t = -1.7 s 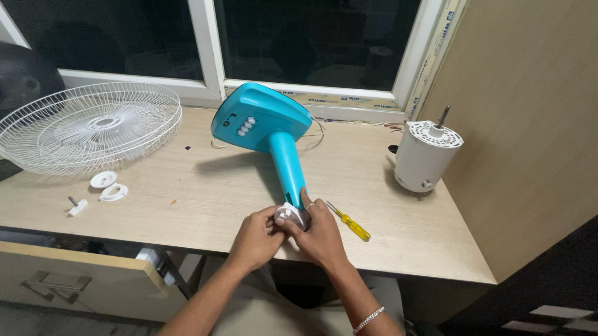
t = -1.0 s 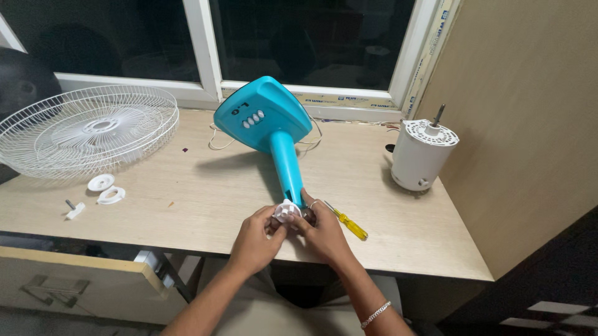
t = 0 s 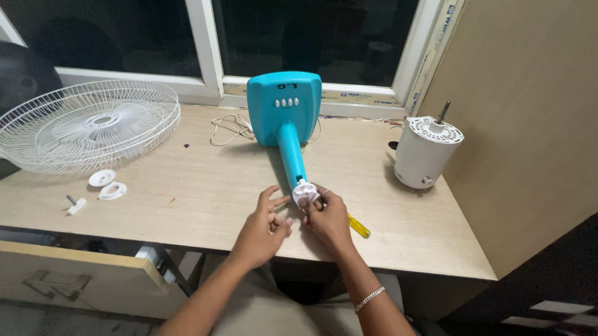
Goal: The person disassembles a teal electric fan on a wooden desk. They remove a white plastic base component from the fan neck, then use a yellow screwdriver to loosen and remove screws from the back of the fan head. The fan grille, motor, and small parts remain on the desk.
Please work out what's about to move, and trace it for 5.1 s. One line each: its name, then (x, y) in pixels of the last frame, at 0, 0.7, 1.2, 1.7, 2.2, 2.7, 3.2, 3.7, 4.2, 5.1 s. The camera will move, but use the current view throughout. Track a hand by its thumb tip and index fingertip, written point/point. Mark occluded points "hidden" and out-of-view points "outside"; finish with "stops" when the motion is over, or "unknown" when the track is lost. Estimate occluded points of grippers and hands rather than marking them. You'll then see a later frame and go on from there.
teal fan base with neck: (287, 127) (285, 127) (289, 127) (289, 128) (292, 129) (271, 140) (260, 141) stops
white plastic neck joint: (305, 193) (302, 192) (334, 186) (343, 185) (351, 179) (347, 174) (338, 178) stops
metal bolt: hidden hidden hidden (271, 217) (273, 216) (272, 215) (258, 184) (258, 182) (257, 184) (256, 191)
left hand: (290, 222)/(278, 188) (279, 224)/(284, 210) (284, 221)/(283, 212) (282, 217)/(283, 213) (281, 218)/(283, 215) (280, 217)/(283, 214) (274, 180)/(272, 182) (272, 179)/(270, 180) (272, 179)/(272, 182) (270, 187)/(273, 187)
right hand: (300, 201)/(305, 186) (288, 207)/(286, 200) (308, 201)/(316, 192) (310, 194)/(333, 170) (327, 186)/(334, 173) (323, 180)/(328, 167) (285, 223)/(277, 213) outside (214, 320)/(205, 311) (294, 211)/(289, 200)

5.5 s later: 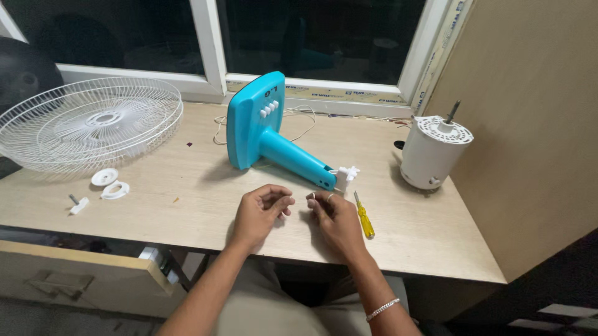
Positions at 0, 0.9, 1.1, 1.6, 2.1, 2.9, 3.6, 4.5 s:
metal bolt: (273, 193) (297, 203) (298, 204) (299, 205) (299, 204) (300, 207) (301, 209) (310, 214)
left hand: (293, 200)/(292, 197) (298, 205)/(298, 201) (300, 204)/(298, 204) (300, 206)/(299, 205) (298, 206)/(299, 201) (301, 216)/(295, 213) (301, 210)/(297, 210) (308, 220)/(306, 213)
right hand: (311, 203)/(310, 197) (302, 211)/(302, 206) (303, 211)/(302, 206) (303, 212)/(304, 204) (305, 209)/(305, 204) (312, 201)/(309, 202) (308, 210)/(305, 206) (315, 215)/(313, 210)

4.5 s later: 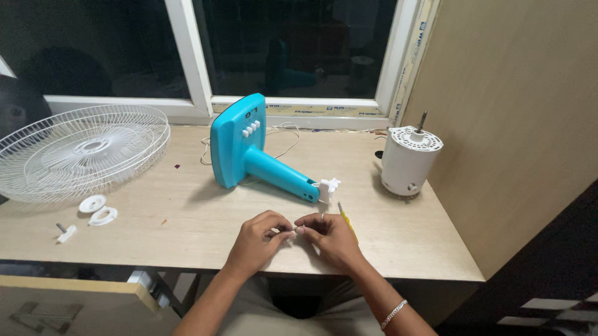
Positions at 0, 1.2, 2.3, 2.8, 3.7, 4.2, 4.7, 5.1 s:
left hand: (292, 235)/(290, 228) (289, 236)/(287, 228) (292, 232)/(287, 229) (291, 230)/(287, 230) (290, 228)/(286, 228) (287, 231)/(290, 222) (290, 233)/(287, 209) (291, 232)/(289, 216)

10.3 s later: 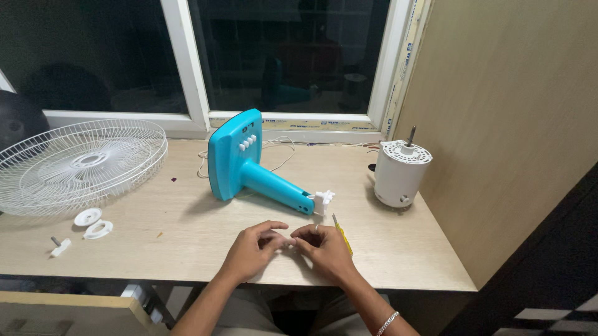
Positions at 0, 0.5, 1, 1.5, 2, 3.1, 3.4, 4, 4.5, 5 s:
teal fan base with neck: (247, 171) (247, 171) (247, 171) (247, 171) (247, 171) (247, 171) (247, 171) (246, 169) (237, 168) (256, 161)
white plastic neck joint: (322, 201) (322, 201) (322, 201) (322, 201) (322, 201) (322, 201) (322, 201) (321, 200) (309, 205) (287, 223)
metal bolt: (288, 241) (287, 240) (285, 237) (245, 225) (127, 227) (128, 226) (124, 232) stops
left hand: (283, 241)/(286, 229) (285, 243)/(287, 233) (287, 242)/(287, 237) (248, 228)/(246, 222) (129, 233)/(127, 227) (140, 223)/(133, 221) (232, 202)/(221, 197) (272, 190)/(266, 196) (273, 194)/(263, 194) (272, 190)/(268, 190)
right hand: (293, 242)/(295, 237) (293, 241)/(293, 236) (293, 241)/(291, 238) (292, 236)/(291, 238) (293, 237)/(292, 237) (301, 229)/(300, 229) (322, 230)/(340, 196) (312, 235)/(333, 194) (300, 232)/(314, 209) (302, 244)/(295, 223)

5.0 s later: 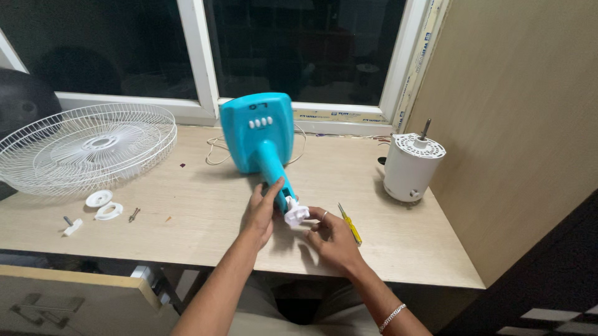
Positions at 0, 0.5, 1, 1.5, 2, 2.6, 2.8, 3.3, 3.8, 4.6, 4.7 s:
teal fan base with neck: (265, 149) (282, 147) (283, 146) (282, 146) (282, 147) (281, 146) (281, 146) (282, 149) (284, 151) (297, 150) (297, 150)
white plastic neck joint: (295, 213) (291, 230) (305, 219) (302, 218) (301, 218) (304, 222) (304, 222) (316, 218) (320, 210) (384, 198) (412, 202)
left hand: (281, 179)/(276, 179) (285, 181)/(280, 181) (301, 197)/(280, 180) (301, 197)/(278, 180) (300, 197)/(278, 181) (300, 196)/(278, 180) (299, 196)/(279, 180) (297, 200)/(278, 182) (296, 202)/(282, 184) (362, 243)/(358, 226) (379, 250)/(376, 228)
right hand: (309, 234)/(303, 213) (297, 236)/(293, 218) (314, 226)/(307, 212) (307, 226)/(307, 211) (307, 227)/(305, 202) (302, 233)/(298, 211) (305, 235)/(299, 211) (315, 219)/(312, 202) (324, 209)/(324, 203) (381, 208)/(386, 199) (405, 210)/(414, 196)

